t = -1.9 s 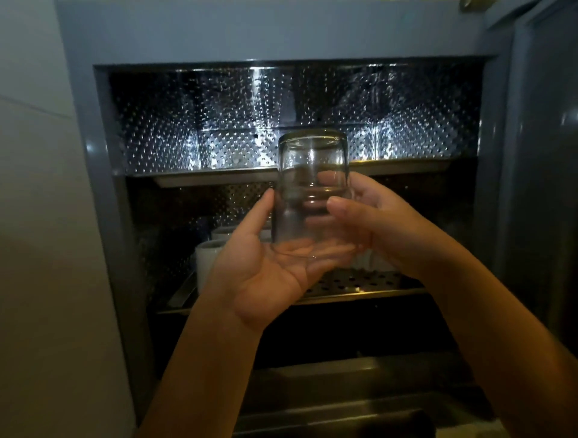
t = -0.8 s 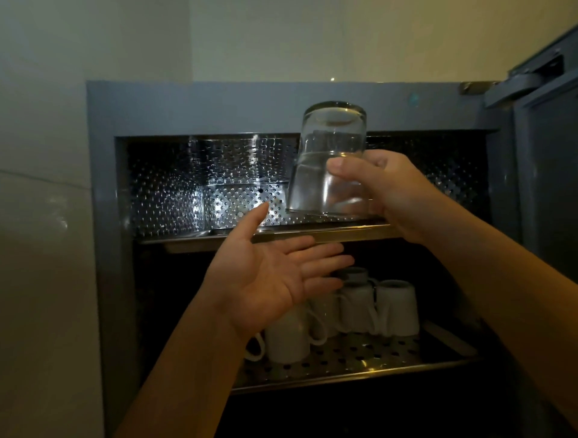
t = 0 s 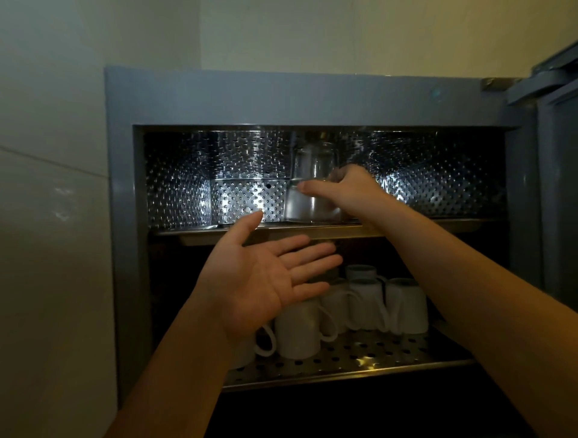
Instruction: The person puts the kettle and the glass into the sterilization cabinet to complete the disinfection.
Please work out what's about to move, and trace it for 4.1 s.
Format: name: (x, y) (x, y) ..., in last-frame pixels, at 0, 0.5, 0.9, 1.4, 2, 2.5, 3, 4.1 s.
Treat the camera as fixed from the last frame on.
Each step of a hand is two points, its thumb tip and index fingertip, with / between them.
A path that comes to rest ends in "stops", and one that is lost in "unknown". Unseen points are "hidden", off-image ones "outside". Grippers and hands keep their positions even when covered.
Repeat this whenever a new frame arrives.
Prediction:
tall stepped clear glass carafe: (314, 182) (308, 191) (306, 195) stops
left hand: (269, 208)/(317, 238) (267, 215)/(315, 242) (264, 219)/(314, 247) (261, 221)/(310, 245) (304, 257)/(322, 248) (365, 394)/(336, 344) outside unknown
right hand: (293, 182)/(320, 185) (287, 190)/(317, 188) (286, 199)/(309, 199) (283, 203)/(307, 202) (333, 246)/(351, 217) (359, 410)/(368, 363) outside unknown

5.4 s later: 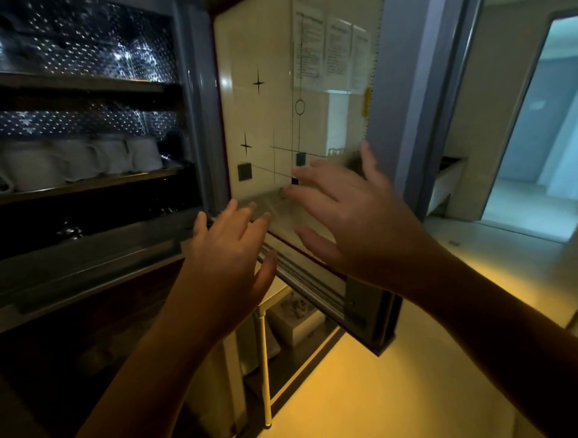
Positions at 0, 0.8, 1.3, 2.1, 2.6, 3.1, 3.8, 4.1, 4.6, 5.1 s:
red-trimmed glass upper door of the sterilization cabinet: (321, 135) (322, 133) (270, 161) (98, 95) (24, 135) outside (19, 127) (38, 125) (55, 129) (61, 132)
left hand: (275, 253)/(262, 224) (274, 254)/(263, 221) (180, 263)/(168, 222) outside outside outside outside outside (23, 247)/(14, 232) (36, 242)/(20, 213)
right hand: (295, 222)/(293, 192) (316, 218)/(313, 194) (182, 242)/(201, 216) outside outside outside outside (16, 266)/outside (61, 245)/(34, 221) (68, 245)/(45, 219)

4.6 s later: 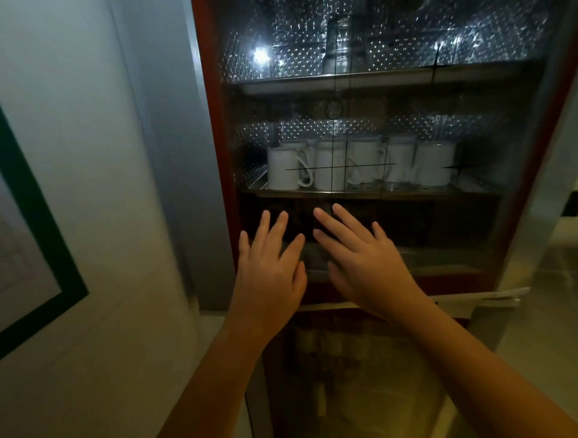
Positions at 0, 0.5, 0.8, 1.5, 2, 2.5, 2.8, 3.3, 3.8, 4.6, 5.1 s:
red-trimmed glass upper door of the sterilization cabinet: (370, 135) (369, 137) (366, 141) (356, 173) (356, 173) (356, 173) (356, 173) (356, 173) hidden hidden hidden
left hand: (300, 261)/(299, 238) (311, 246)/(309, 213) (308, 249)/(307, 221) (350, 280)/(349, 247) (411, 383)/(413, 342) outside outside unknown
right hand: (327, 264)/(316, 231) (330, 256)/(323, 224) (327, 257)/(321, 225) (367, 295)/(370, 261) (432, 393)/(446, 350) outside outside unknown

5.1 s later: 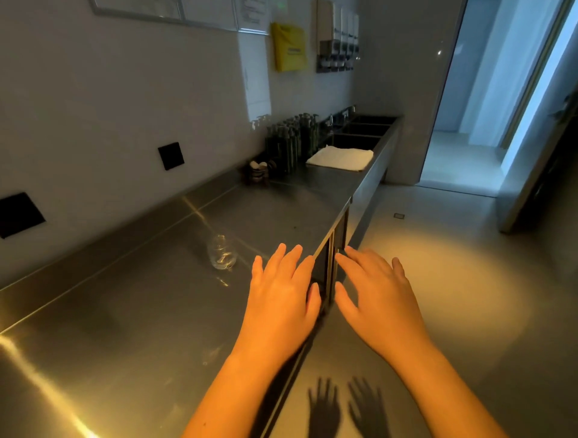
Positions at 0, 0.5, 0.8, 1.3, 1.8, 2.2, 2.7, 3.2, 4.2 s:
short rounded clear drinking glass: (221, 253) (221, 253) (221, 253) (221, 253) (221, 253) (221, 253) (220, 256) (219, 256) (212, 233)
left hand: (310, 289)/(307, 263) (320, 224)/(310, 215) (303, 221)/(292, 215) (241, 218)/(234, 216) (210, 238)/(200, 237) (210, 254)/(195, 239) (209, 234)/(193, 221) (207, 237)/(191, 226) (202, 222)/(215, 227)
right hand: (339, 280)/(338, 259) (336, 221)/(332, 205) (316, 217)/(311, 205) (255, 214)/(251, 204) (220, 234)/(215, 226) (215, 248)/(203, 232) (213, 258)/(198, 242) (211, 257)/(198, 244) (209, 228)/(196, 219)

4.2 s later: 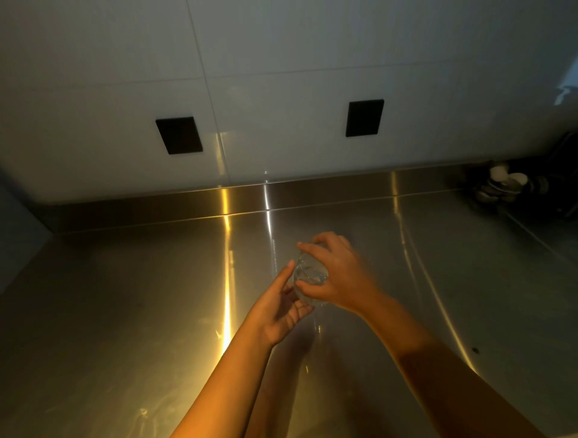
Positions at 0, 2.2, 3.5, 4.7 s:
short rounded clear drinking glass: (312, 277) outside hidden hidden
left hand: (296, 264)/(317, 277) outside unknown
right hand: (296, 282)/(299, 248) outside unknown

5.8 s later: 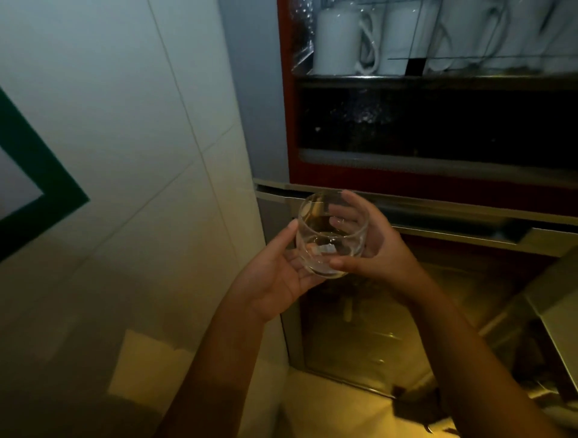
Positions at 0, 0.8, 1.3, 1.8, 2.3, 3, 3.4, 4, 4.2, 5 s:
red-trimmed glass upper door of the sterilization cabinet: (424, 95) (424, 95) (424, 95) (424, 95) (424, 95) (452, 26) (452, 31) (450, 38) (449, 39) (467, 40)
short rounded clear drinking glass: (331, 234) (335, 178) (317, 179) (299, 182) (272, 186) (276, 189) (279, 192) (275, 199) (273, 198) (300, 207)
left hand: (299, 225)/(324, 232) (298, 166)/(341, 178) (281, 157)/(332, 175) (260, 165)/(311, 177) (244, 169)/(294, 181) (243, 166)/(302, 181) (243, 172)/(306, 185) (241, 180)/(302, 192) (236, 179)/(297, 190) (257, 185)/(313, 199)
right hand: (324, 267)/(340, 191) (317, 208)/(360, 127) (300, 207)/(340, 123) (365, 167)/(356, 165) (378, 181)/(354, 201) (376, 167)/(360, 185) (375, 167)/(357, 185) (372, 169)/(358, 183) (372, 168)/(358, 183) (361, 199)/(348, 216)

